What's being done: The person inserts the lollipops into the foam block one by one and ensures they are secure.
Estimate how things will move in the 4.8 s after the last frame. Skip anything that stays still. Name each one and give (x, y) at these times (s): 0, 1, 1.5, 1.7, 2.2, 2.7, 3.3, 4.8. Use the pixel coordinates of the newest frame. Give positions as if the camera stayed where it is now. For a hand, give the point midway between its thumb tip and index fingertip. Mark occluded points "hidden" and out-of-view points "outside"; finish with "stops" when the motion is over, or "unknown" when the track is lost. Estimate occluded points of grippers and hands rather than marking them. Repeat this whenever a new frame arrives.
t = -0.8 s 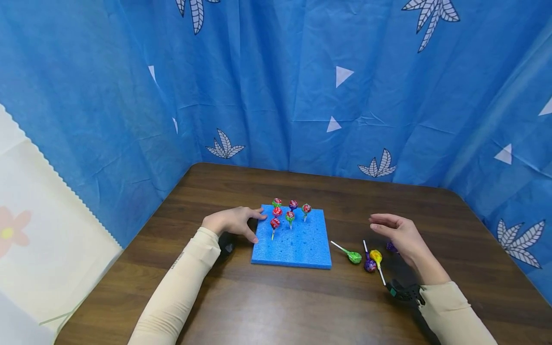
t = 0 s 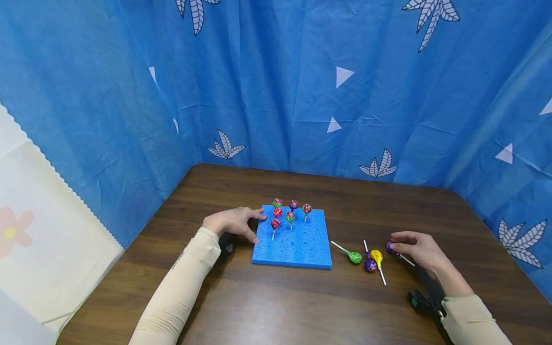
purple lollipop: (392, 247) (391, 245) (383, 234) (379, 228) (363, 218) (347, 213) (332, 209) (324, 211)
right hand: (393, 243) (390, 244) (383, 234) (379, 226) (364, 215) (348, 210) (333, 208) (324, 212)

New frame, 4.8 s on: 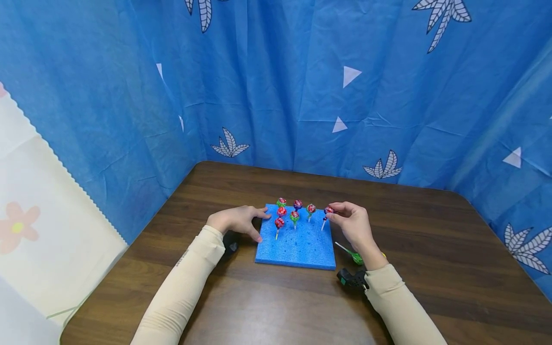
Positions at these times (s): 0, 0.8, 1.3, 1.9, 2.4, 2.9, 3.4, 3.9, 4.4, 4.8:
right hand: (329, 212) (328, 216) (327, 216) (330, 212) (344, 214) (356, 244) (358, 256) (359, 261) (359, 257) (361, 252)

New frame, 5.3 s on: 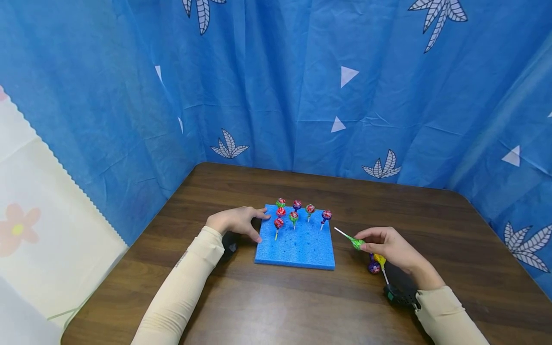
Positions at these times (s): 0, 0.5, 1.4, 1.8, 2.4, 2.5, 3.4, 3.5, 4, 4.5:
green lollipop: (358, 244) (356, 240) (345, 228) (343, 225) (337, 221) (335, 220) (320, 216) (316, 215) (310, 218) (307, 219)
right hand: (360, 245) (358, 242) (346, 229) (343, 226) (339, 219) (337, 218) (319, 213) (316, 214) (310, 215) (306, 217)

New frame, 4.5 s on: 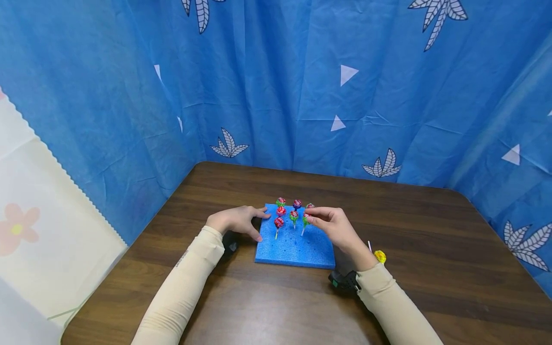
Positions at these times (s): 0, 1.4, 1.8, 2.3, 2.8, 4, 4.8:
right hand: (306, 216) (303, 219) (302, 220) (302, 221) (304, 220) (360, 221) (379, 247)

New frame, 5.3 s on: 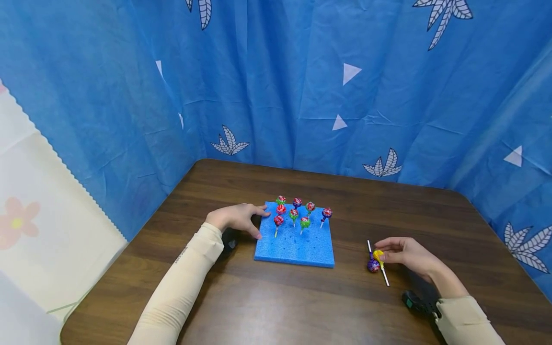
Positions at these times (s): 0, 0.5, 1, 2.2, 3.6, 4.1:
yellow lollipop: (379, 255) (379, 255) (379, 253) (372, 234) (354, 221) (346, 218)
right hand: (379, 254) (379, 258) (378, 254) (371, 233) (353, 222) (345, 219)

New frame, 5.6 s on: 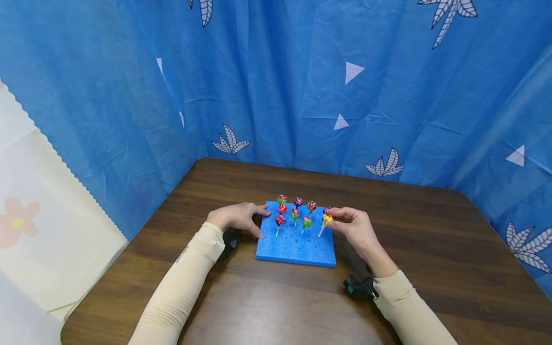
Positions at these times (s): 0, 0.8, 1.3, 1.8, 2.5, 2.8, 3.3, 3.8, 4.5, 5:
right hand: (328, 219) (326, 221) (325, 222) (324, 224) (322, 226) (325, 225) (338, 216) (367, 232) (380, 256) (377, 263)

